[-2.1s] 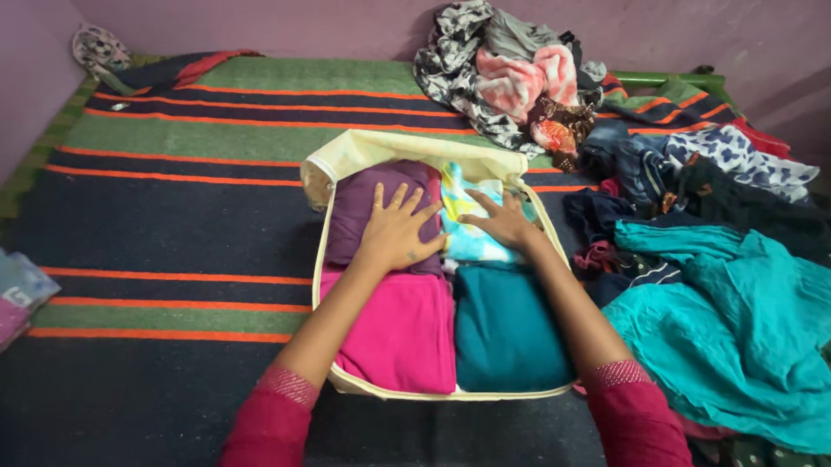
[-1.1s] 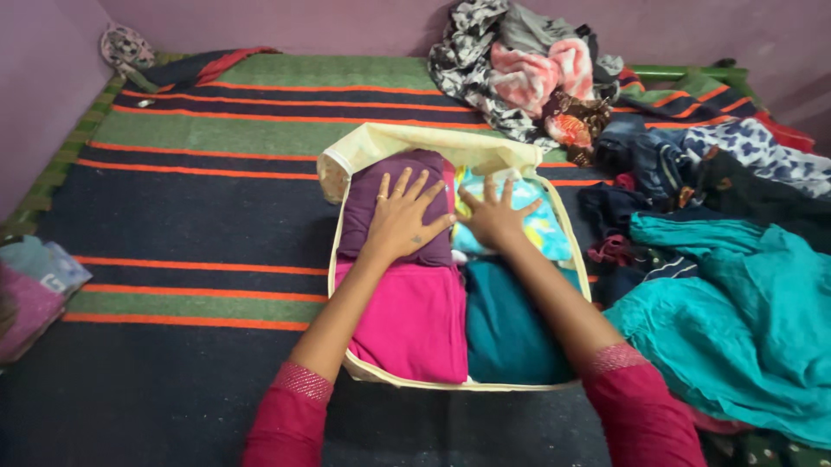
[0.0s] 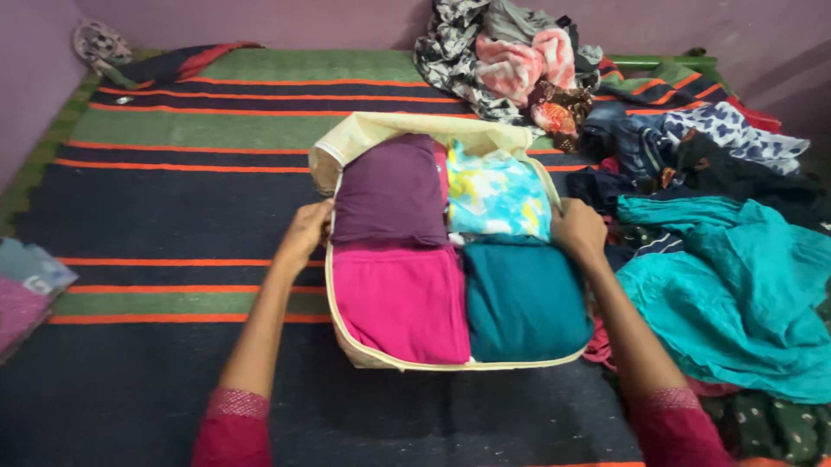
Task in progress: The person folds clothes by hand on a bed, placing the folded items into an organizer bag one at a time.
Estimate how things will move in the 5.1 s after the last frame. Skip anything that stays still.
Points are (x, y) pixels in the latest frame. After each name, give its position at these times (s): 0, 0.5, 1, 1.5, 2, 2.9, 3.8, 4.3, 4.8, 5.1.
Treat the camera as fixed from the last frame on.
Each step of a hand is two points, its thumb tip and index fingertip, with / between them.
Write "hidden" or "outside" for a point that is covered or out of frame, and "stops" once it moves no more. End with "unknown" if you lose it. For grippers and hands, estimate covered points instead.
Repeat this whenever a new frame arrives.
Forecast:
cream organizer bag of folded clothes: (454, 246) (469, 248) (309, 256) (119, 316) (211, 300) stops
turquoise and navy top: (730, 296) (730, 296) (730, 296) (730, 296) (730, 296) (702, 278) (457, 291) (466, 296) (513, 290) (458, 298)
left hand: (330, 198)/(341, 218) (333, 212)/(345, 221) (135, 253)/(148, 252) outside (87, 258)/(28, 229) (588, 265)/(592, 261) (406, 270)/(382, 259) (462, 293)/(438, 260) (451, 300)/(443, 290) (428, 288)/(412, 274)
right hand: (554, 207)/(558, 208) (566, 203)/(571, 207) (417, 191)/(421, 193) (220, 208)/(230, 208) (461, 255)/(456, 246) (632, 322)/(632, 307) (544, 290)/(551, 269) (520, 278)/(533, 269) (706, 266)/(729, 257) (527, 330)/(518, 276)

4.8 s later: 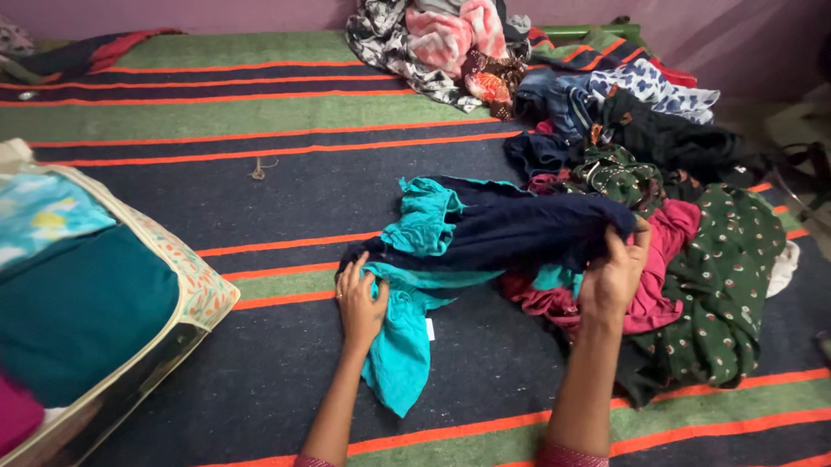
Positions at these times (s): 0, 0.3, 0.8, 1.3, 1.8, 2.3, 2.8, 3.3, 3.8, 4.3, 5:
turquoise and navy top: (448, 266) (398, 280) (328, 273) (359, 266) (378, 263) (414, 281) (383, 276) (363, 271) (371, 271) (384, 259) (394, 266)
navy shorts with white piping: (495, 232) (495, 232) (441, 266) (631, 251) (618, 277) stops
left hand: (387, 281)/(379, 272) (363, 271)/(349, 259) (228, 278)/(244, 257) (300, 262)/(299, 242) (426, 322)/(418, 311) (384, 310)/(373, 286) (289, 255)/(301, 255) (300, 249)/(300, 242) (349, 280)/(346, 276) (254, 264)/(264, 257) (391, 276)/(373, 263)
right hand: (610, 224)/(628, 214) (449, 299)/(440, 248) (481, 263)/(487, 241) (707, 257)/(749, 256) (415, 280)/(419, 269) (530, 221)/(522, 227) (440, 321)/(431, 295) (429, 304)/(429, 288) (498, 266)/(498, 259) (589, 255)/(590, 247) (429, 284)/(426, 265)

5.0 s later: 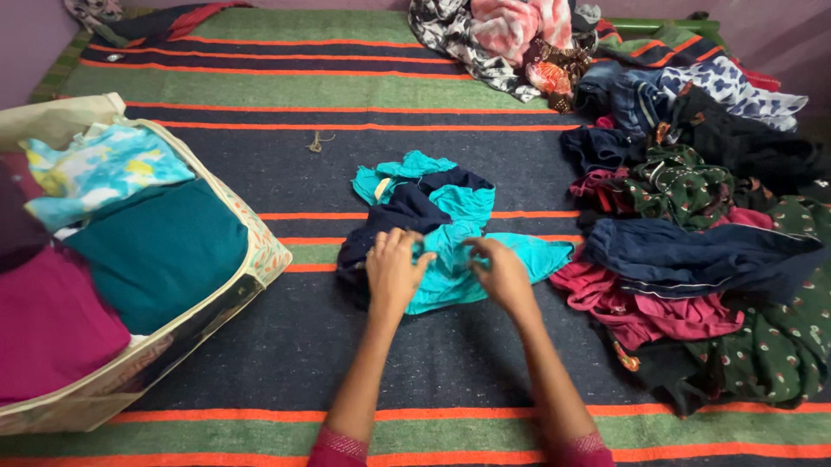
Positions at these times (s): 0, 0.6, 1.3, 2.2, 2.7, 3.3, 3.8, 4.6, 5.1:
turquoise and navy top: (439, 244) (420, 250) (422, 244) (462, 242) (465, 252) (465, 247) (422, 250) (441, 237) (469, 257)
left hand: (435, 254)/(418, 239) (306, 227)/(288, 221) (409, 242)/(402, 236) (332, 225)/(324, 212) (428, 249)/(422, 227) (445, 261)/(432, 265) (323, 218)/(332, 208) (312, 221)/(317, 213) (355, 228)/(331, 212)
right hand: (470, 266)/(468, 247) (512, 287)/(556, 230) (438, 268)/(433, 257) (622, 217)/(622, 225) (548, 240)/(552, 225) (500, 276)/(494, 219) (550, 244)/(558, 236) (601, 218)/(597, 219) (595, 233)/(603, 214)

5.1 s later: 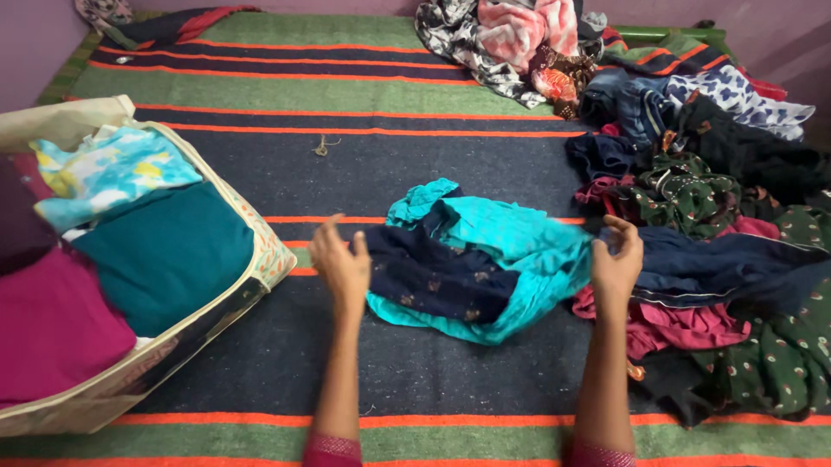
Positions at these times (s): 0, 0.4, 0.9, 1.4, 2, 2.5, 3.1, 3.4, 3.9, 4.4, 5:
turquoise and navy top: (474, 263) (466, 264) (475, 267) (483, 275) (471, 270) (481, 270) (473, 273) (470, 274) (495, 267) (477, 273) (484, 271)
left hand: (360, 233)/(336, 216) (490, 276)/(493, 264) (402, 249)/(409, 239) (374, 226)/(369, 219) (455, 287)/(448, 240) (385, 232)/(384, 229) (464, 264)/(466, 258) (459, 308)/(444, 236) (372, 226)/(376, 229) (379, 225)/(388, 231) (387, 224)/(402, 227)
right hand: (601, 241)/(609, 222) (510, 263)/(512, 251) (572, 233)/(569, 232) (592, 226)/(599, 218) (494, 265)/(495, 252) (623, 222)/(620, 222) (482, 270)/(481, 249) (495, 269)/(487, 264) (670, 229)/(674, 224) (607, 229)/(607, 224) (435, 284)/(444, 265)

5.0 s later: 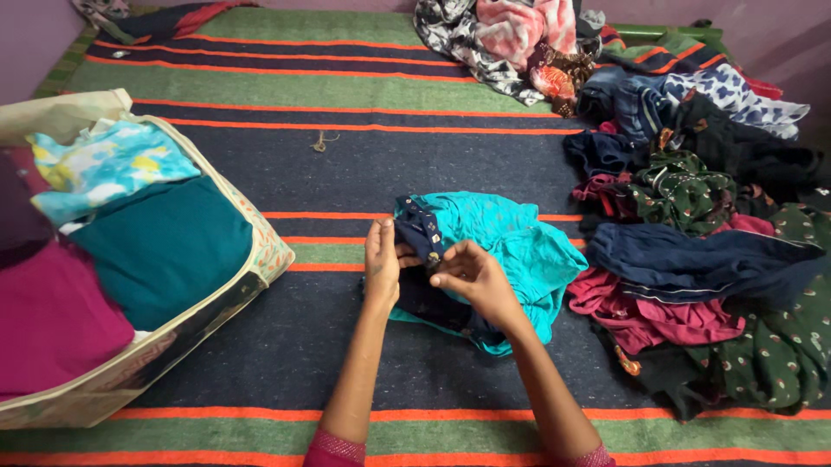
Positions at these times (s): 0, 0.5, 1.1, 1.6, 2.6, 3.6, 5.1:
left hand: (387, 219)/(402, 222) (433, 233)/(429, 221) (398, 227)/(387, 214) (396, 226)/(385, 213) (421, 237)/(434, 235) (446, 273)/(441, 241) (445, 259)/(447, 241)
right hand: (435, 279)/(444, 260) (452, 264)/(455, 255) (525, 235)/(528, 231) (586, 233)/(596, 224) (478, 267)/(499, 213) (664, 276)/(662, 250) (534, 235)/(500, 203)

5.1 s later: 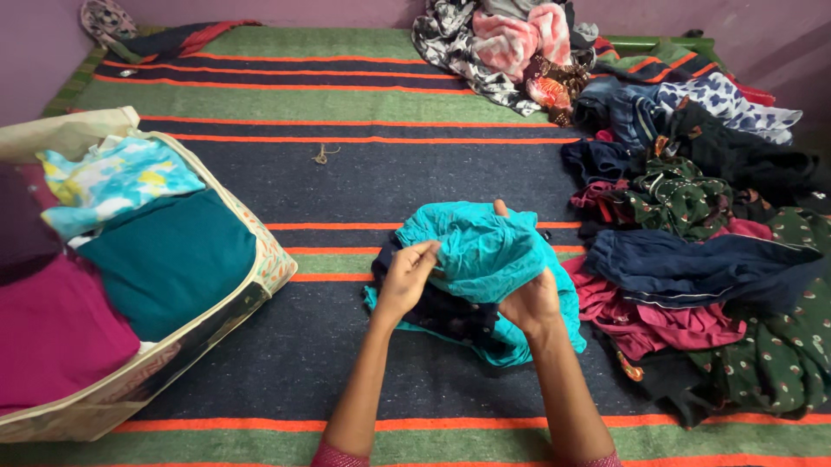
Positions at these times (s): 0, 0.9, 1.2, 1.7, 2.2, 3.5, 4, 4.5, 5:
cream organizer bag of folded clothes: (123, 272) (123, 272) (123, 272) (123, 272) (123, 272) (98, 211) (99, 227) stops
turquoise and navy top: (474, 276) (473, 275) (466, 275) (471, 275) (475, 270) (499, 270) (486, 285) (483, 288) (470, 271)
left hand: (444, 263)/(447, 245) (443, 259)/(418, 209) (427, 248)/(407, 206) (413, 239)/(387, 199) (365, 272)/(350, 239) (186, 298)/(62, 368) (229, 293)/(146, 337) (431, 261)/(422, 245) (343, 236)/(361, 232)
right hand: (529, 237)/(496, 206) (505, 239)/(492, 223) (548, 236)/(548, 219) (626, 221)/(625, 208) (370, 272)/(370, 239) (229, 249)/(248, 173) (418, 256)/(409, 214) (528, 291)/(546, 249) (561, 250)/(569, 219)

